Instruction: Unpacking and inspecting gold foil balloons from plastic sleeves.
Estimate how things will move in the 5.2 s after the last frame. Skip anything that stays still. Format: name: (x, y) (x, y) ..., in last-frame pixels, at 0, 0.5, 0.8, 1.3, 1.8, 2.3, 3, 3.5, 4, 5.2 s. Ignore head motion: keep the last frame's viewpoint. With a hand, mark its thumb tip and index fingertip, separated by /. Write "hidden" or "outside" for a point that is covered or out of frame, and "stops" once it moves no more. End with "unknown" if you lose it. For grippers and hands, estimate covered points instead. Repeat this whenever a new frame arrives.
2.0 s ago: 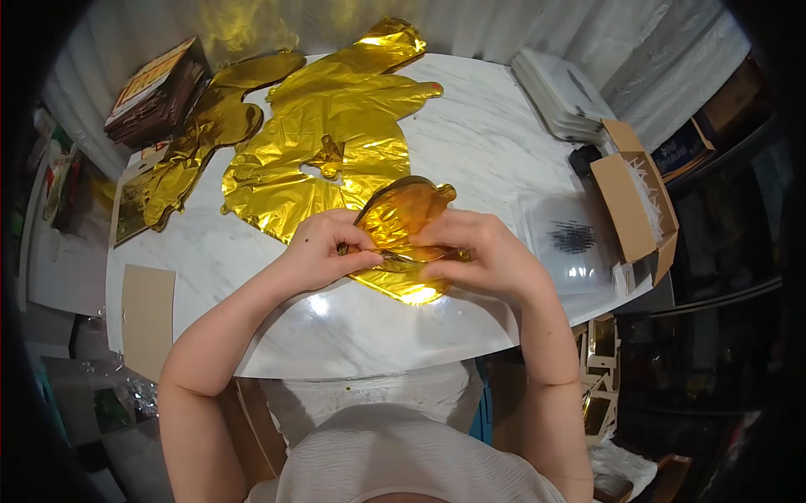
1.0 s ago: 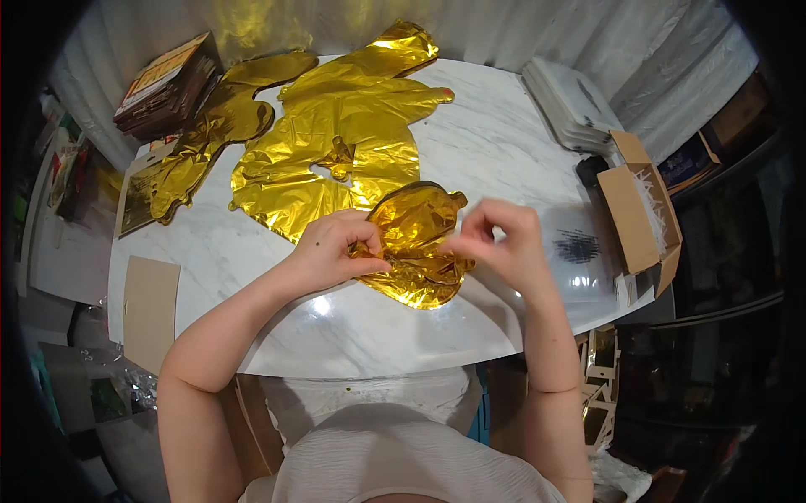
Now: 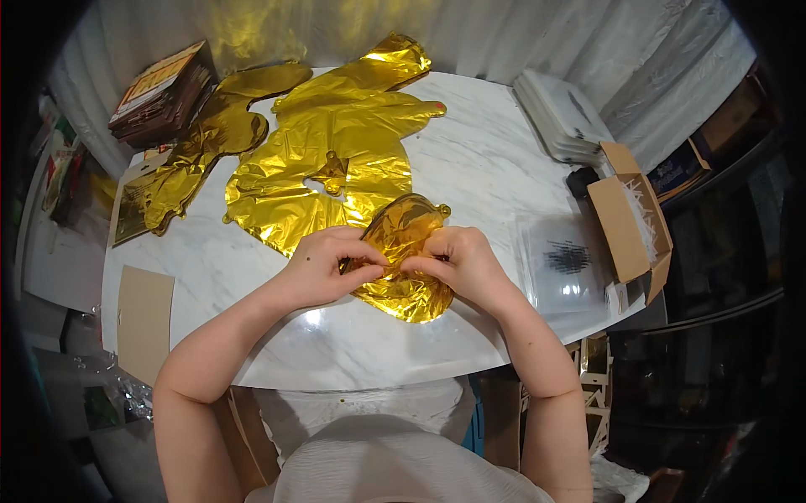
left hand: (374, 273)/(382, 261) (378, 265)/(363, 259) (366, 246)/(360, 239) (379, 271)/(389, 251) (371, 253)/(368, 246) (363, 246)/(368, 232) (377, 279)/(374, 260) (365, 256)/(361, 257) (379, 279)/(363, 269) (381, 268)/(365, 241)
right hand: (416, 269)/(434, 263) (429, 256)/(447, 243) (432, 268)/(446, 255) (414, 254)/(420, 252) (423, 252)/(420, 234) (425, 278)/(431, 263) (426, 285)/(384, 250) (412, 290)/(417, 278) (407, 273)/(409, 258) (436, 287)/(426, 278)

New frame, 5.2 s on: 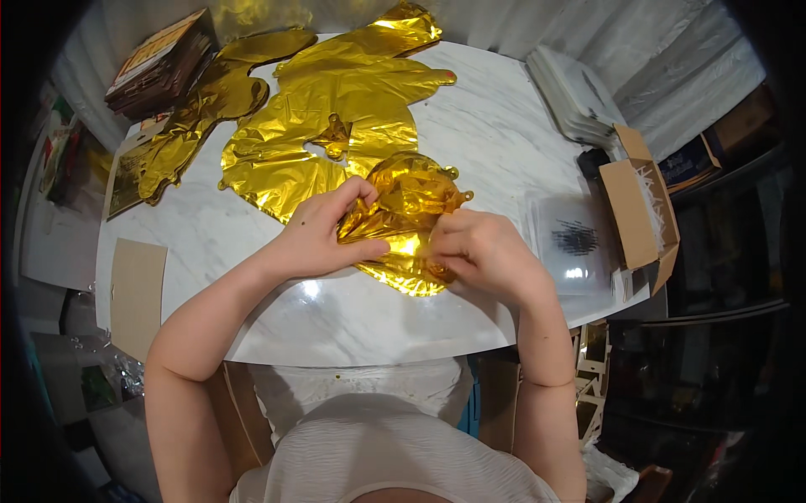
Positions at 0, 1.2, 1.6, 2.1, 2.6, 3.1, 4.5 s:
left hand: (382, 238)/(366, 209) (360, 222)/(375, 226) (373, 281)/(373, 242) (371, 253)/(369, 242) (376, 256)/(366, 245) (371, 264)/(365, 245) (376, 271)/(362, 232)
right hand: (439, 260)/(429, 251) (434, 282)/(429, 261) (439, 281)/(438, 267) (440, 239)/(439, 233) (415, 255)/(438, 249) (402, 252)/(406, 243) (425, 228)/(437, 220)

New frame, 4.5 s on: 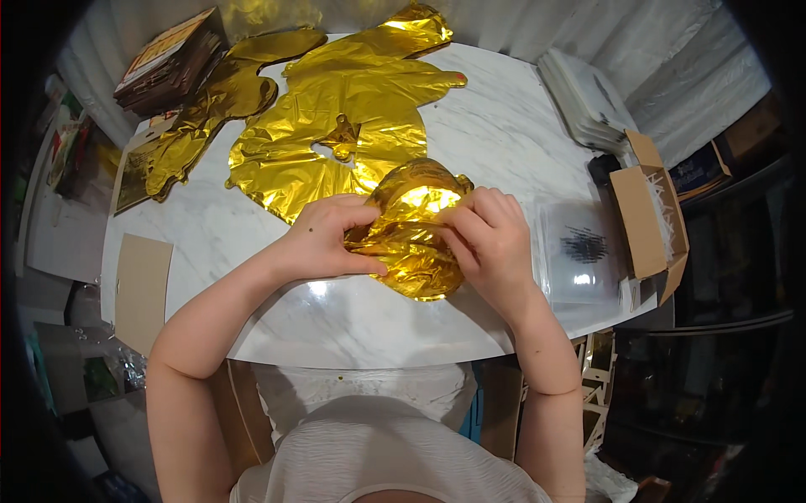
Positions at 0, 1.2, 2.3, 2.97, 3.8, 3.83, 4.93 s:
left hand: (382, 273)/(369, 234) (380, 226)/(360, 224) (383, 239)/(367, 226) (386, 255)/(367, 227) (384, 271)/(370, 229) (382, 272)/(369, 229) (376, 223)/(382, 210)
right hand: (433, 232)/(445, 224) (460, 288)/(447, 272) (450, 228)/(454, 213) (444, 243)/(441, 229) (417, 253)/(430, 247) (414, 252)/(430, 247) (435, 314)/(439, 268)

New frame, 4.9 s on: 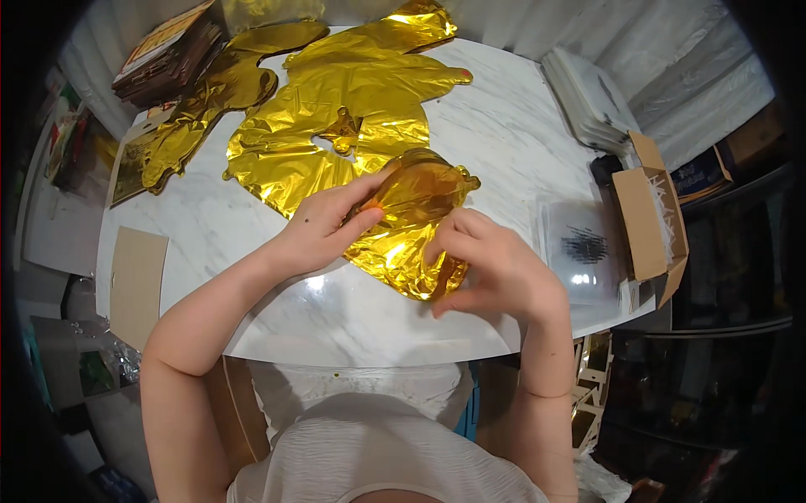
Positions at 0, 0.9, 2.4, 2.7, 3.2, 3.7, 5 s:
left hand: (377, 218)/(383, 205) (379, 205)/(402, 184) (373, 197)/(397, 170) (367, 212)/(395, 208) (385, 246)/(389, 219) (385, 240)/(369, 232) (384, 217)/(374, 224)
right hand: (436, 311)/(441, 265) (445, 291)/(444, 258) (468, 269)/(445, 238) (471, 287)/(445, 241) (447, 224)/(451, 213) (442, 217)/(440, 211) (429, 214)/(427, 203)

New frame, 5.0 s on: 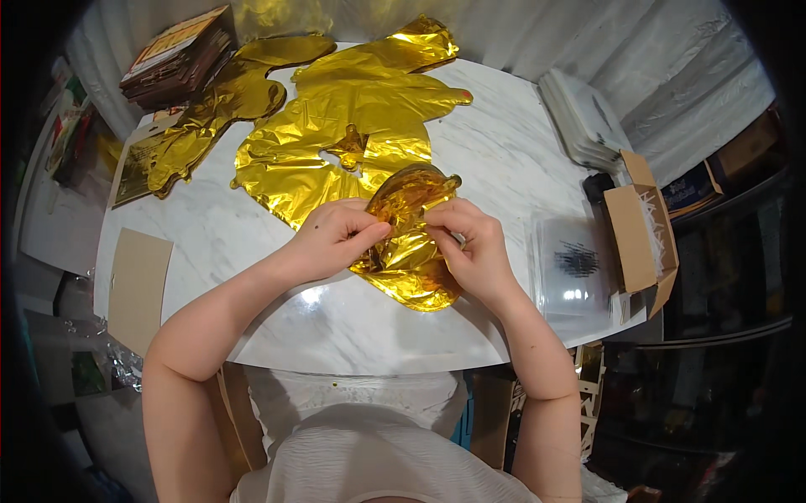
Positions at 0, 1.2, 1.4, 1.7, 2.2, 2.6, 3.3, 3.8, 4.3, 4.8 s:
left hand: (385, 232)/(375, 239) (384, 224)/(359, 241) (386, 228)/(361, 240) (389, 234)/(381, 237) (388, 261)/(377, 248) (381, 252)/(372, 244) (379, 246)/(372, 239) (381, 265)/(373, 242) (382, 244)/(365, 240) (366, 219)/(357, 234)
right hand: (428, 231)/(426, 220) (430, 252)/(428, 240) (424, 254)/(433, 245) (417, 259)/(436, 252) (427, 264)/(436, 254) (446, 278)/(451, 261) (451, 240)/(451, 227) (459, 217)/(452, 201) (458, 217)/(462, 206) (443, 248)/(450, 225)

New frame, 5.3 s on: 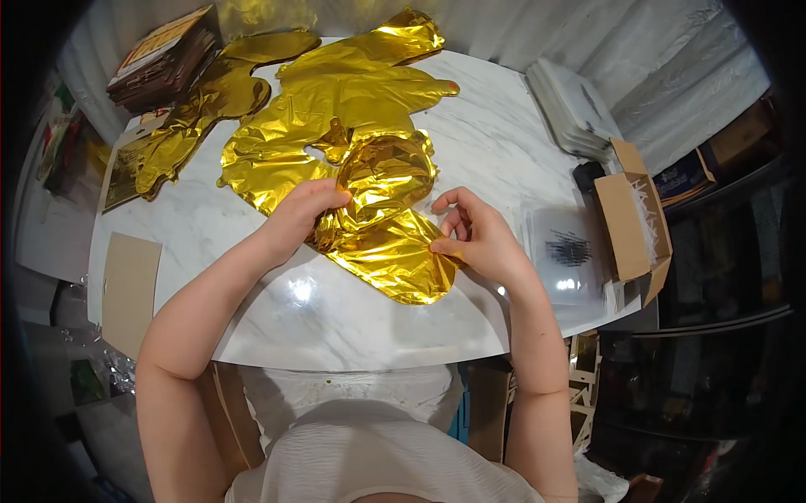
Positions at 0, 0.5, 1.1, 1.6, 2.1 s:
stack of large gold foil balloons: (360, 162) (359, 163) (364, 163) (363, 167) (347, 171)
left hand: (343, 197)/(357, 207) (362, 205)/(367, 211) (382, 267)/(368, 159) (375, 300)/(418, 234) (369, 312)/(386, 294)
right hand: (433, 245)/(438, 217) (429, 231)/(429, 221) (476, 169)/(451, 170) (474, 166)/(449, 176) (455, 428)/(458, 421)

